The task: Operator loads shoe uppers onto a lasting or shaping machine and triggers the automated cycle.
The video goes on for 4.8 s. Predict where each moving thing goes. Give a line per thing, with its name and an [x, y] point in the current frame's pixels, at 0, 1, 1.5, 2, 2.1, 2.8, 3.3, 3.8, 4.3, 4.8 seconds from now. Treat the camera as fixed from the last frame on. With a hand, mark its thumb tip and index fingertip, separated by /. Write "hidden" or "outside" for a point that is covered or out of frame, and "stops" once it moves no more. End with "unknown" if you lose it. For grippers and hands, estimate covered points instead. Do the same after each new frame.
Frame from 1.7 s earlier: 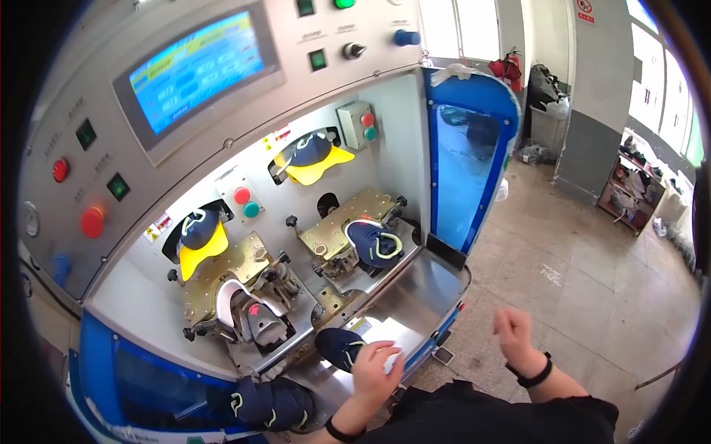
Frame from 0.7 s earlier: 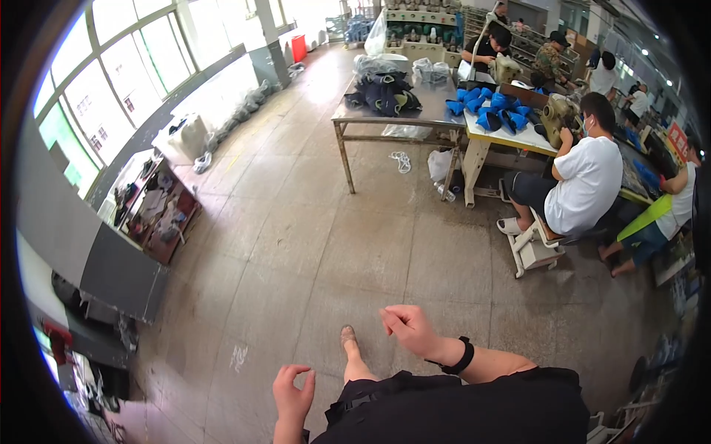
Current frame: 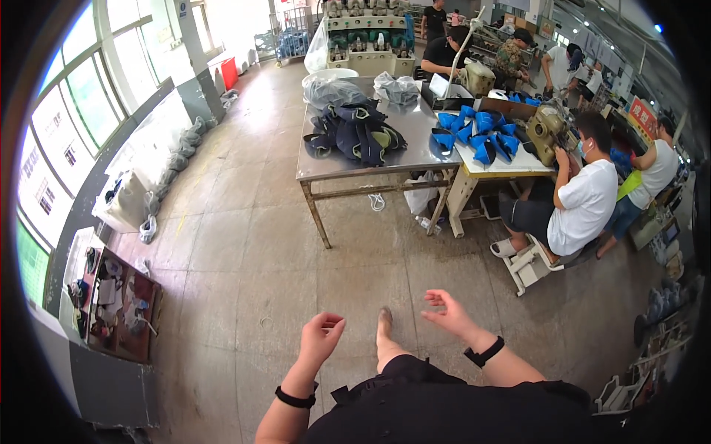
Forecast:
stack of navy shoe uppers: [364, 140] [364, 140] [364, 143] [389, 129] [391, 139] [469, 297] [486, 429] outside hidden hidden
left hand: [341, 321]/[338, 321] [340, 143]/[325, 147] [360, 149]/[359, 161] [386, 135]/[392, 151] [389, 146]/[395, 161] [480, 292]/[462, 308] [496, 420]/[483, 418] outside unknown
right hand: [422, 316]/[427, 294] [390, 147]/[409, 132] [371, 171]/[395, 150] [404, 140]/[422, 129] [404, 153]/[427, 146] [423, 324]/[476, 353] [450, 425]/outside outside unknown

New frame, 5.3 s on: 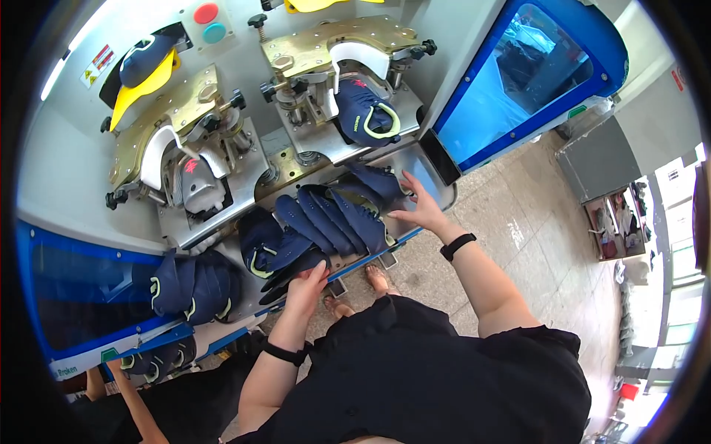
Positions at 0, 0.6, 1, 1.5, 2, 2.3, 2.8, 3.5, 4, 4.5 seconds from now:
navy shoe upper with lime trim: [366, 113] [366, 113] [412, 97] [234, 276] [167, 278] [155, 287] [160, 287] stops
navy shoe upper with lime trim: [146, 60] [146, 60] [146, 60] [146, 60] [146, 60] [146, 60] [132, 123] [197, 196] stops
left hand: [319, 261]/[318, 261] [337, 264]/[341, 281] [330, 260]/[335, 267] [274, 313]/[279, 319] [230, 314]/[233, 319] [235, 307]/[233, 309] [239, 286]/[244, 282] [204, 231]/[213, 218] stops
right hand: [391, 216]/[405, 170] [381, 161]/[388, 136] [423, 135]/[439, 118] [259, 296]/[240, 278] [167, 321]/[151, 308] [157, 324]/[130, 310] [142, 141]/[145, 122] [197, 241]/[184, 211] [193, 236]/[185, 212] [194, 236]/[184, 211]

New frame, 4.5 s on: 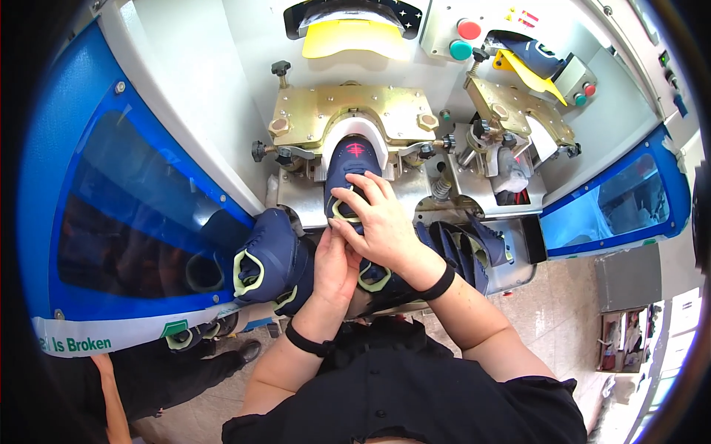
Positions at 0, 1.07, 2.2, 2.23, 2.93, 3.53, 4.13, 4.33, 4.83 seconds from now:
navy shoe upper with lime trim: [535, 58] [535, 58] [535, 58] [535, 58] [535, 58] [534, 55] [535, 160] [524, 202] [509, 177]
navy shoe upper with lime trim: hidden [499, 245] [397, 30] [389, 22] [353, 17] stops
left hand: [334, 220]/[345, 210] [305, 224]/[327, 222] [347, 285]/[370, 294] [345, 287]/[368, 297] [354, 275]/[367, 285] [399, 272]/[403, 283] [470, 260]/[471, 271] [502, 231]/[496, 230] [503, 193]/[494, 197]
right hand: [338, 222]/[339, 191] [456, 238]/[460, 226] [411, 67]/[424, 35] [401, 54]/[413, 24] [442, 98]/[442, 91] [519, 62]/[517, 55] [533, 204]/[542, 199] [522, 238]/[529, 233] [517, 195]/[523, 173]

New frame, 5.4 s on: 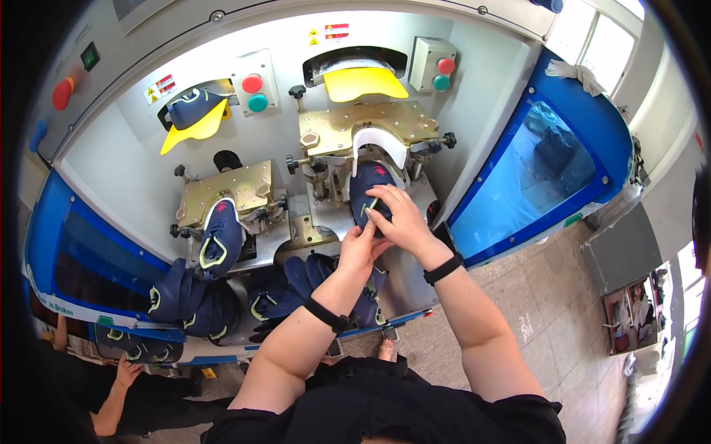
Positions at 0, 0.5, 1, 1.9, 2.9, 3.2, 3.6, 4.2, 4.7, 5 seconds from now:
stack of navy shoe uppers: [314, 286] [314, 286] [314, 286] [317, 289] [320, 287] [320, 287] [320, 287] [315, 289] [329, 290] [328, 285]
navy shoe upper with lime trim: hidden hidden hidden [386, 272] [360, 67] stops
left hand: [371, 215]/[374, 222] [371, 216]/[377, 227] [370, 219]/[379, 231] [349, 314]/[357, 289] [284, 339]/[272, 328] [277, 337]/[264, 326] [275, 333]/[241, 310] [273, 320]/[270, 311] [277, 308]/[284, 303] [295, 281]/[288, 263]
right hand: [371, 213]/[372, 193] [366, 208]/[368, 191] [368, 208]/[368, 194] [395, 295]/[404, 270] [405, 79]/[405, 64] [423, 118]/[418, 107] [366, 274]/[360, 275] [336, 313]/[346, 261] [362, 298]/[361, 259] [364, 304]/[361, 265]

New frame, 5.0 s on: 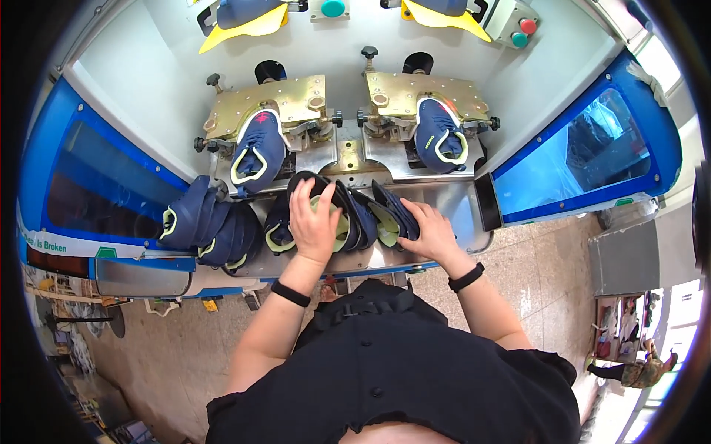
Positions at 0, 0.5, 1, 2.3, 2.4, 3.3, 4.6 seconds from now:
navy shoe upper with lime trim: [280, 225] [280, 225] [280, 225] [293, 226] [292, 228] [301, 213] [294, 219]
left hand: [334, 208]/[332, 187] [360, 228]/[330, 216] [348, 201]/[344, 196] [269, 235]/[287, 234] [269, 236]/[277, 238] [313, 229]/[313, 226] [296, 248]/[287, 246]
right hand: [402, 242]/[405, 199] [427, 239]/[436, 202] [408, 238]/[416, 206] unknown

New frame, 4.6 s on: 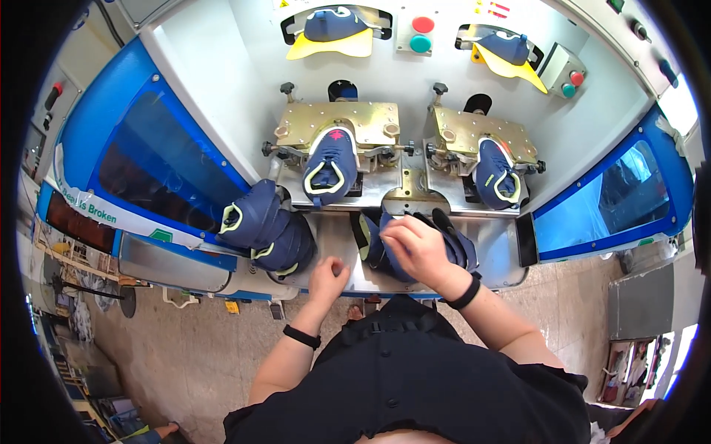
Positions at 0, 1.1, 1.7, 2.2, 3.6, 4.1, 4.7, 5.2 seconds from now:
navy shoe upper with lime trim: [330, 165] [336, 203] [289, 221] [244, 207] [246, 214] stops
navy shoe upper with lime trim: [334, 24] [334, 24] [334, 24] [334, 24] [335, 161] stops
left hand: [346, 264]/[337, 261] [346, 265]/[340, 275] [278, 257]/[286, 233] [267, 266]/[276, 272] [320, 192]/[334, 187] [318, 193]/[332, 187] [319, 195]/[333, 190] [317, 191]/[334, 197]
right hand: [388, 239]/[388, 232] [348, 246]/[350, 232] [295, 264]/[283, 239] [227, 242]/[217, 225] [318, 200]/[319, 164] [313, 192]/[315, 167] [311, 192]/[316, 166] [310, 187]/[326, 157]

